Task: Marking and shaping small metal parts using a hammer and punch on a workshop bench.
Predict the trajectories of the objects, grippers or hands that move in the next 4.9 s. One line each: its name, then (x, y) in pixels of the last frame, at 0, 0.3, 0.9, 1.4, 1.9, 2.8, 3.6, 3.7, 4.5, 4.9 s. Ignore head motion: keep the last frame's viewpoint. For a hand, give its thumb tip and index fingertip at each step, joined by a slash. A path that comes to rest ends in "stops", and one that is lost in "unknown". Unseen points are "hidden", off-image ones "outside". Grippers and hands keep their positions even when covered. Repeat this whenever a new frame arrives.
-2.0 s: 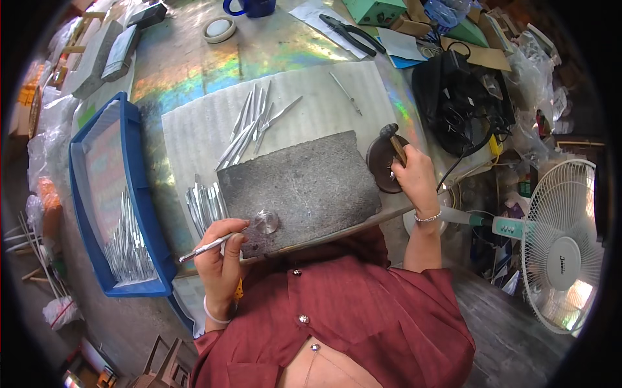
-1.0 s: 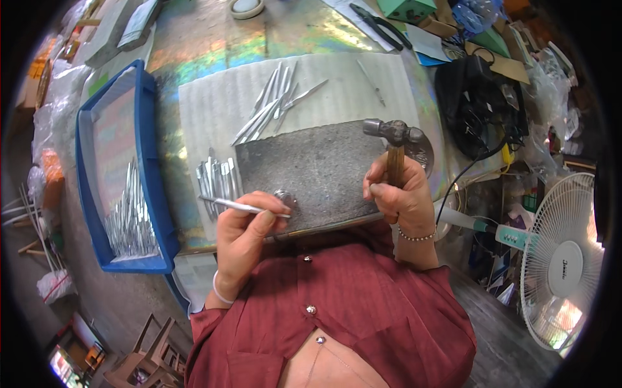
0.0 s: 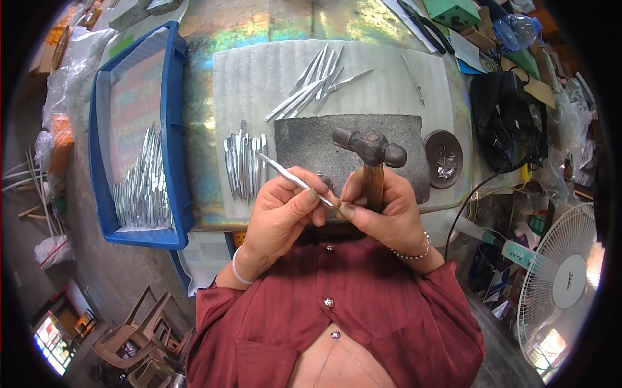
ball-peen hammer with wooden handle: (372, 168) (369, 169) (362, 161) (319, 177) (371, 173) (362, 172) (380, 250) (377, 254) (366, 261) (360, 258)
slim silver metal handle: (294, 178) (292, 178) (287, 182) (255, 184) (278, 192) (295, 209) (332, 204) (333, 203) (331, 202) (329, 200)
left hand: (308, 191)/(321, 187) (309, 192)/(319, 189) (305, 193)/(313, 190) (280, 192)/(283, 187) (307, 192)/(312, 189) (312, 198)/(317, 191) (319, 200)/(327, 193) (322, 201)/(327, 193) (317, 199)/(326, 192) (315, 199)/(325, 193)
right hand: (348, 210)/(350, 197) (345, 211)/(347, 198) (346, 200)/(342, 186) (325, 203)/(327, 171) (354, 193)/(358, 177) (350, 193)/(354, 176) (390, 258)/(386, 226) (393, 258)/(387, 227) (387, 259)/(383, 227) (394, 268)/(383, 231)

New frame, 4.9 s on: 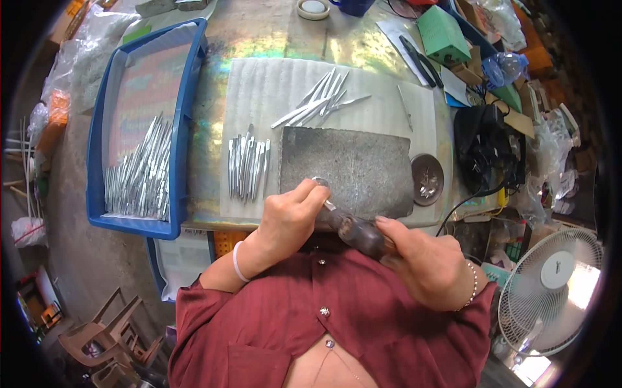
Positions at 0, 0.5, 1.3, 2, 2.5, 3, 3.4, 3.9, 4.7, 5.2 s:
ball-peen hammer with wooden handle: (369, 241) (427, 223) (380, 160) stops
slim silver metal handle: (328, 204) (300, 186) (272, 155) (323, 178) (340, 195) (341, 193) (337, 211) (340, 210) (298, 172) (279, 193)
slim silver metal handle with pointed tip: (404, 108) (404, 108) (404, 108) (417, 153) (361, 194) (348, 192) (342, 210) (346, 210) (423, 156) (413, 96)
left hand: (314, 201)/(326, 196) (317, 198)/(320, 196) (297, 174)/(295, 151) (321, 192)/(333, 178) (336, 207)/(340, 195) (338, 212)/(339, 203) (351, 188)/(342, 196) (358, 189)/(343, 199) (307, 194)/(301, 181) (290, 201)/(287, 192)
right hand: (389, 265)/(384, 224) (410, 244)/(414, 203) (412, 123)/(414, 108) (417, 156)/(418, 145) (351, 200)/(354, 188) (345, 200)/(349, 191) (352, 165)/(356, 176) (359, 166)/(363, 178) (446, 113)/(435, 125) (412, 100)/(415, 91)

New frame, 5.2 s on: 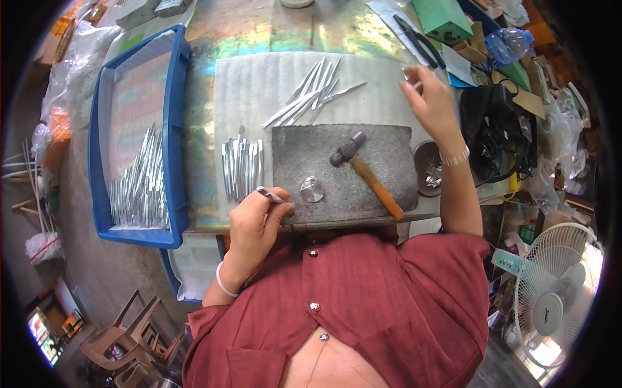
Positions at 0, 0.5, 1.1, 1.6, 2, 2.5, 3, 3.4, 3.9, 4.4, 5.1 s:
ball-peen hammer with wooden handle: (363, 170) (360, 164) (360, 162) (360, 162) (359, 161) (319, 228) (367, 225) (360, 254) (358, 259) (354, 258) (361, 157)
slim silver metal handle: (271, 196) (277, 182) (274, 183) (275, 185) (283, 196) (305, 204) (328, 212) (326, 210) (324, 211) (322, 214) (254, 162)
left hand: (284, 203)/(279, 195) (302, 194)/(302, 188) (301, 192)/(302, 187) (299, 192)/(299, 188) (304, 194)/(305, 189) (319, 209)/(322, 194) (310, 204)/(317, 197) (309, 202)/(318, 196) (308, 203)/(318, 197) (307, 202)/(318, 197) (268, 167)/(282, 173)
right hand: (405, 84)/(408, 74) (376, 189)/(373, 162) (372, 188)/(374, 160) (377, 187)/(373, 159) (377, 187)/(372, 159) (324, 238)/(324, 222) (386, 248)/(380, 218) (382, 262)/(380, 236) (380, 255)/(372, 231) (391, 264)/(373, 235) (379, 177)/(375, 150)

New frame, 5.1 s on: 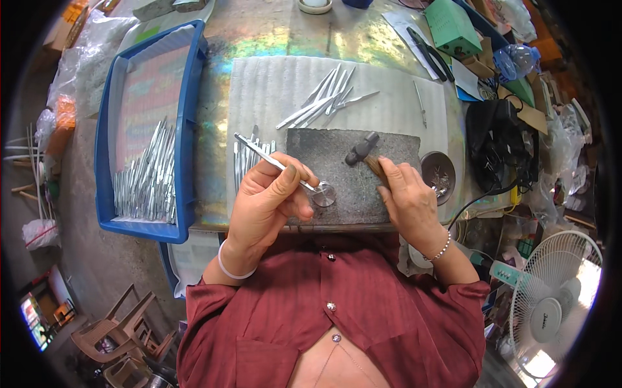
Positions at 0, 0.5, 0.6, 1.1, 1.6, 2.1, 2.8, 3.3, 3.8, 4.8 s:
slim silver metal handle: (273, 161) (291, 153) (296, 154) (297, 196) (341, 208) (338, 210) (342, 209) (336, 225) (347, 229) (288, 181)
slim silver metal handle with pointed tip: (420, 103) (420, 103) (422, 105) (444, 98) (360, 211) (346, 210) (349, 210) (343, 221) (354, 226) (426, 109)
left hand: (287, 166)/(300, 174) (302, 166)/(308, 165) (314, 175)/(311, 159) (302, 193)/(306, 181) (335, 217)/(342, 204) (330, 225)/(332, 214) (339, 230)/(337, 224) (346, 206)/(339, 207) (367, 210)/(351, 214) (278, 177)/(280, 169)
right hand: (388, 184)/(386, 158) (420, 105)/(424, 94) (423, 93)/(425, 83) (445, 105)/(444, 98) (352, 219)/(353, 208) (337, 218)/(342, 209) (342, 221)/(347, 212) (350, 174)/(355, 187) (369, 180)/(371, 193) (426, 85)/(430, 83)

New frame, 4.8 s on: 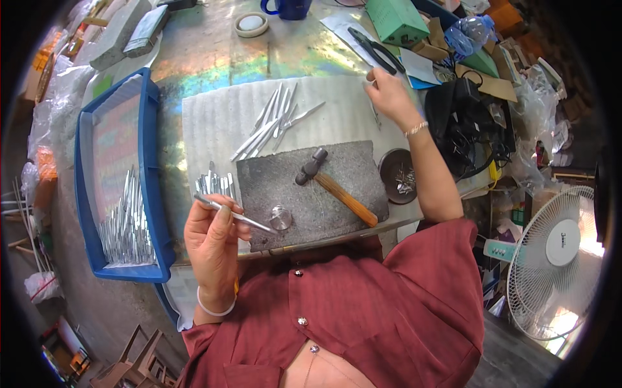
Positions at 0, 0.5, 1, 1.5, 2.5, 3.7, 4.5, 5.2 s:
slim silver metal handle: (233, 214) (301, 232) (286, 255) (283, 251) (288, 254) (288, 243) (289, 245) (270, 234)
slim silver metal handle with pointed tip: (374, 105) (358, 106) stops
left hand: (224, 213)/(224, 205) (289, 250)/(283, 244) (291, 263)/(290, 262) (287, 257)/(293, 252) (293, 262)/(298, 261) (298, 263)/(281, 254) (291, 252)/(297, 255) (245, 246)/(255, 235)
right hand: (368, 81)/(373, 77) (301, 232)/(293, 227) (281, 237)/(284, 237) (275, 233)/(281, 233) (283, 236)/(284, 237) (289, 232)/(284, 231) (285, 229)/(295, 233) (276, 230)/(278, 228)

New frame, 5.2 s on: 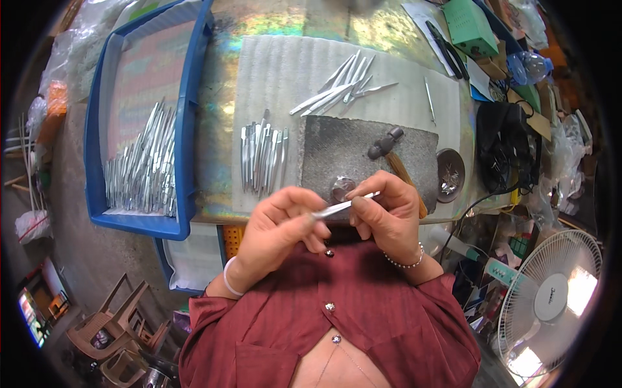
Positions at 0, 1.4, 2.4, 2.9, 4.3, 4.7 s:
ball-peen hammer with wooden handle: (394, 160) (394, 160) (392, 164) (394, 165) (442, 150) (442, 150)
slim silver metal handle: hidden hidden (333, 91) (300, 89) (273, 75) (280, 166)
left hand: (306, 215)/(318, 204) (254, 134)/(265, 127) (302, 94)/(305, 90) (292, 101)/(282, 96) (272, 89)/(263, 95) (274, 170)/(267, 168)
right hand: (350, 205)/(351, 202) (363, 216)/(363, 206) (397, 193)/(406, 165) (401, 190)/(410, 164) (445, 167)/(447, 166) (445, 166)/(448, 164)

